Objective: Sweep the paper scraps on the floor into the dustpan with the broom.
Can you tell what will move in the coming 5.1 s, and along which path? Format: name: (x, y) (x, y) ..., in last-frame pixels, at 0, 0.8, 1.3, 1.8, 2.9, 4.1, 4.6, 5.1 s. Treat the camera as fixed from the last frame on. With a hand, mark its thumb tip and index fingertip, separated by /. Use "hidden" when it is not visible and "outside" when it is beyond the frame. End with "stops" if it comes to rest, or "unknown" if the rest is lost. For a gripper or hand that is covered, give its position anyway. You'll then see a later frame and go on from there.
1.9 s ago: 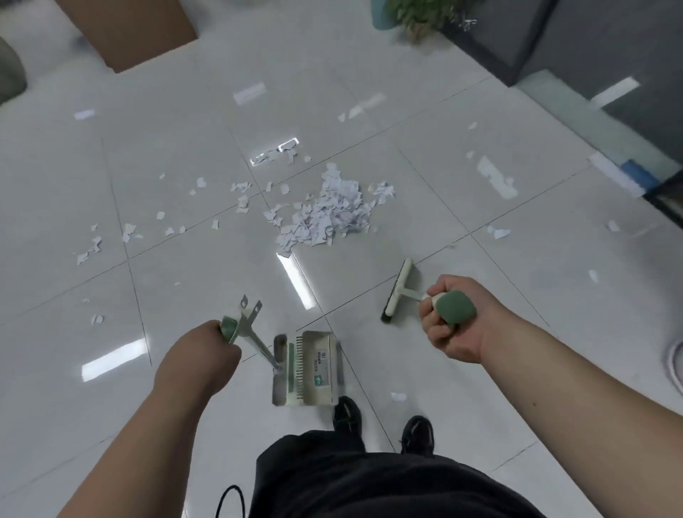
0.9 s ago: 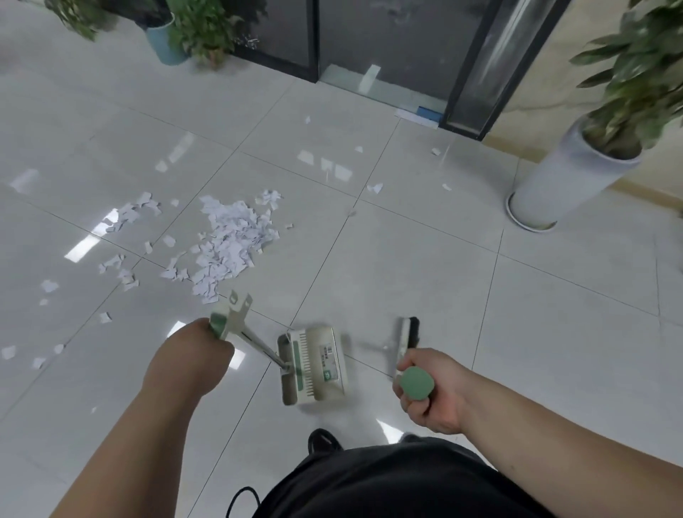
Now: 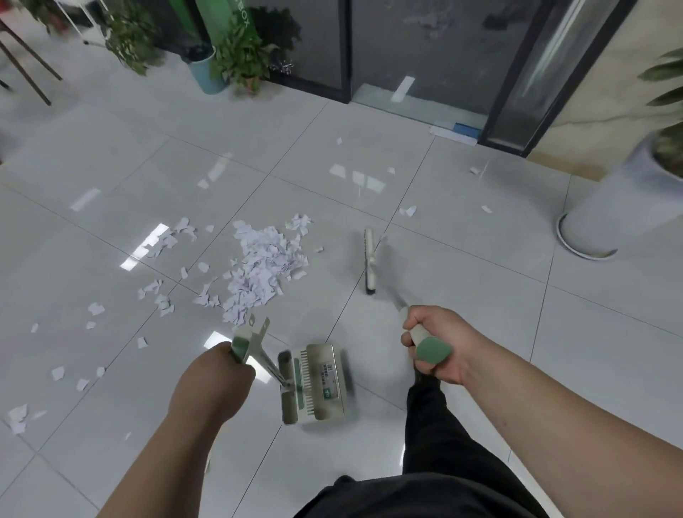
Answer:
white broom with green handle tip: (392, 292) (375, 177) (401, 146) (370, 153) (501, 106) (478, 74) (459, 89) (353, 75)
long-handled white and green dustpan: (307, 383) (382, 228) (349, 203) (315, 180) (419, 128) (402, 107) (387, 106) (340, 105)
pile of white paper scraps: (261, 265) (325, 160) (263, 236) stops
left hand: (235, 371)/(237, 374) (304, 232)/(304, 232) (289, 198)/(292, 198) (263, 174)/(265, 175) (370, 115)/(372, 114) (365, 100)/(366, 100) (339, 103)/(340, 101) (296, 103)/(297, 102)
right hand: (404, 332)/(405, 324) (390, 194)/(384, 196) (417, 176)/(415, 172) (377, 165)/(379, 163) (499, 129)/(499, 130) (481, 92)/(479, 94) (455, 109)/(455, 110) (369, 87)/(367, 89)

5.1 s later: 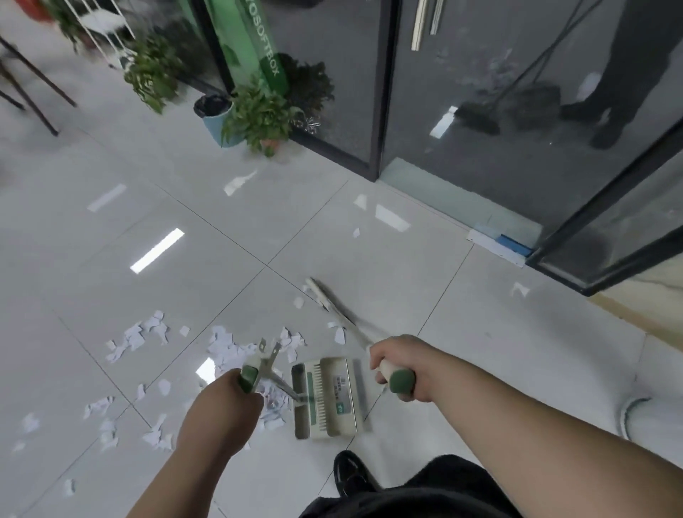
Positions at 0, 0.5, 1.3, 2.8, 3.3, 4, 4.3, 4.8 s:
white broom with green handle tip: (353, 329) (373, 256) (344, 267) (369, 363) (286, 430) (210, 479) outside (96, 468)
long-handled white and green dustpan: (319, 398) (288, 364) (343, 366) outside outside outside outside outside
pile of white paper scraps: (237, 358) (237, 358) (237, 358) (237, 358) (237, 358) (237, 358) outside (33, 489)
left hand: (244, 397)/(244, 401) (227, 381)/(233, 381) (256, 423)/(259, 421) outside outside outside outside outside
right hand: (374, 369)/(372, 360) (389, 278)/(387, 275) (357, 297)/(351, 293) (386, 380)/(386, 371) (297, 436)/(300, 431) (218, 484)/(218, 479) outside (114, 463)/(125, 460)

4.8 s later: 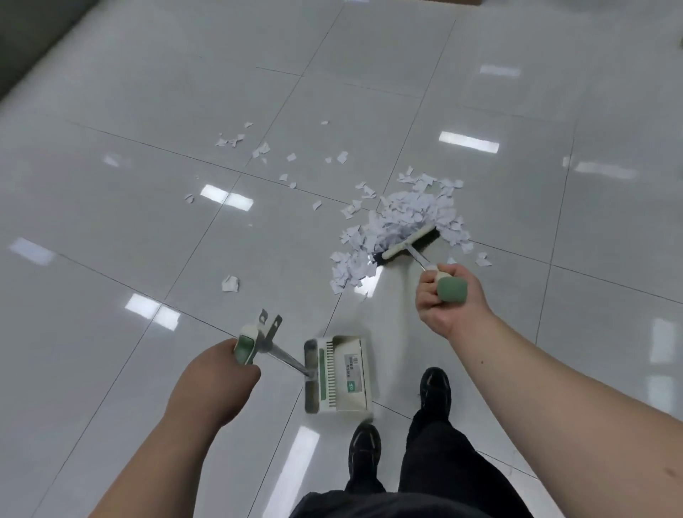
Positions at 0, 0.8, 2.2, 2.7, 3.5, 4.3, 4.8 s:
white broom with green handle tip: (420, 258) (381, 252) (203, 264) (203, 234) (151, 166) (225, 61) (92, 72)
long-handled white and green dustpan: (330, 374) (367, 341) (228, 320) (127, 329) (154, 226) (159, 126) (86, 121)
pile of white paper scraps: (397, 224) (409, 187) stops
left hand: (240, 371)/(242, 372) (270, 345)/(274, 344) (116, 345)/(114, 344) (55, 338)/(59, 337) (61, 248)/(63, 246) (88, 122)/(92, 119) (27, 118)/(27, 118)
right hand: (429, 271)/(430, 277) (420, 257)/(416, 257) (237, 269)/(241, 271) (217, 243)/(228, 242) (170, 170)/(179, 175) (225, 68)/(231, 67) (106, 79)/(115, 83)

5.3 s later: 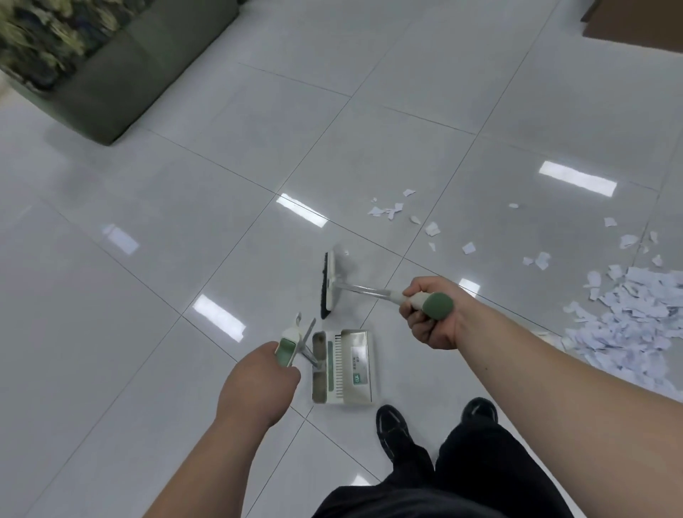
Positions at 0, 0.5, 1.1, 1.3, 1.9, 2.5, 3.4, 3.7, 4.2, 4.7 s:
white broom with green handle tip: (369, 292) (524, 250) (679, 212) (596, 179) (413, 120) (538, 121) (672, 38) (675, 38) outside outside
long-handled white and green dustpan: (338, 367) (408, 310) (547, 260) (521, 244) (378, 147) (418, 137) (582, 85) (607, 71) (640, 67) (628, 42)
pile of white paper scraps: (634, 326) (634, 326) (634, 326) (634, 326) (634, 326) (634, 326) (634, 326) (634, 326) (634, 326) outside
left hand: (281, 370)/(281, 372) (346, 288)/(349, 290) (449, 207)/(456, 208) (427, 188)/(431, 190) (327, 127)/(327, 123) (377, 101)/(376, 103) (523, 49)/(525, 48) (546, 36)/(548, 35) (589, 8)/(590, 8) outside
right hand: (404, 299)/(405, 303) (550, 273)/(546, 274) outside/(682, 251) (625, 216)/(612, 221) (434, 131)/(435, 139) (555, 135)/(554, 145) outside/(678, 67) outside/(679, 61) outside outside

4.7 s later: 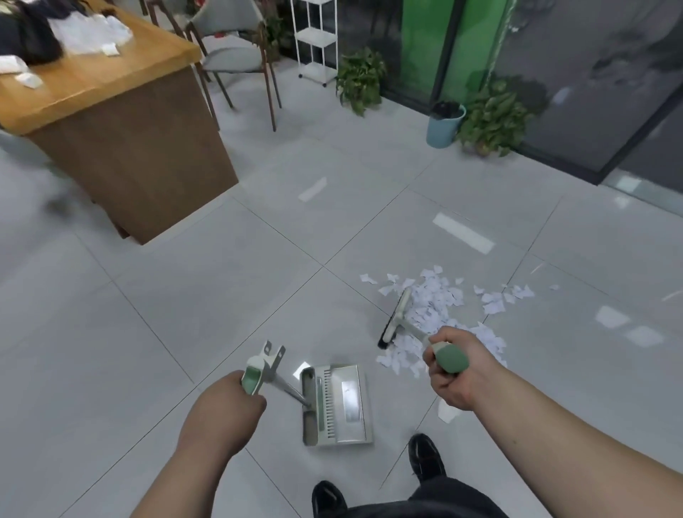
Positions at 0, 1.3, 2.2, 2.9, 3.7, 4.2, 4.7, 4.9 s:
white broom with green handle tip: (414, 331) (525, 263) (487, 188) (543, 171) (585, 235) (552, 277) (536, 303) (537, 328)
long-handled white and green dustpan: (329, 405) (383, 338) (387, 259) (406, 251) (421, 271) (396, 280) (364, 302) (350, 307)
pile of white paper scraps: (435, 317) (519, 277) (466, 207) (491, 205) (510, 269) (494, 275) (449, 293) (449, 293)
left hand: (247, 401)/(250, 401) (372, 251)/(374, 253) (394, 152)/(392, 153) (414, 146)/(413, 147) (429, 175)/(428, 175) (393, 180)/(392, 181) (334, 210)/(332, 212) (315, 226)/(314, 228)
right hand: (425, 345)/(431, 344) (545, 272)/(536, 276) (487, 199)/(485, 203) (527, 185)/(530, 187) (579, 264)/(584, 266) (571, 320)/(575, 323) (548, 353)/(552, 355) (529, 371)/(533, 373)

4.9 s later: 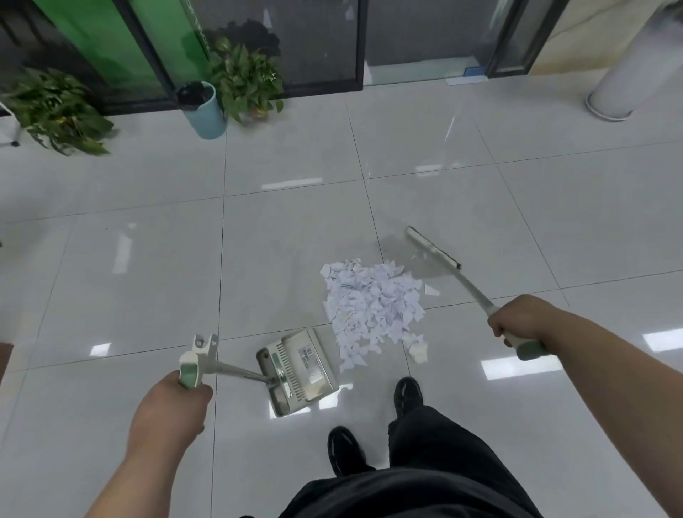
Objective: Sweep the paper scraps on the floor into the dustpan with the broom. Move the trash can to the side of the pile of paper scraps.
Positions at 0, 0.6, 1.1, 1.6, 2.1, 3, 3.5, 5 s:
white broom with green handle tip: (474, 290) (477, 332) (463, 291) (449, 314) (515, 250) (635, 172) (616, 190) outside
long-handled white and green dustpan: (290, 373) (307, 385) (306, 382) (312, 382) (312, 382) (312, 382) (312, 382) hidden
pile of white paper scraps: (371, 305) (379, 312) (370, 308) (362, 311) (406, 286) (532, 219) (520, 256) (368, 71)
left hand: (195, 399)/(197, 400) (225, 431)/(226, 437) (224, 401)/(214, 404) (237, 371)/(207, 346) (356, 288)/(348, 270) (480, 224)/(465, 218) (471, 283)/(455, 276) (325, 17)/(313, 16)
right hand: (502, 338)/(502, 332) (521, 374)/(520, 370) (478, 328)/(480, 325) (493, 350)/(493, 348) (550, 261)/(532, 254) outside outside/(666, 193) outside

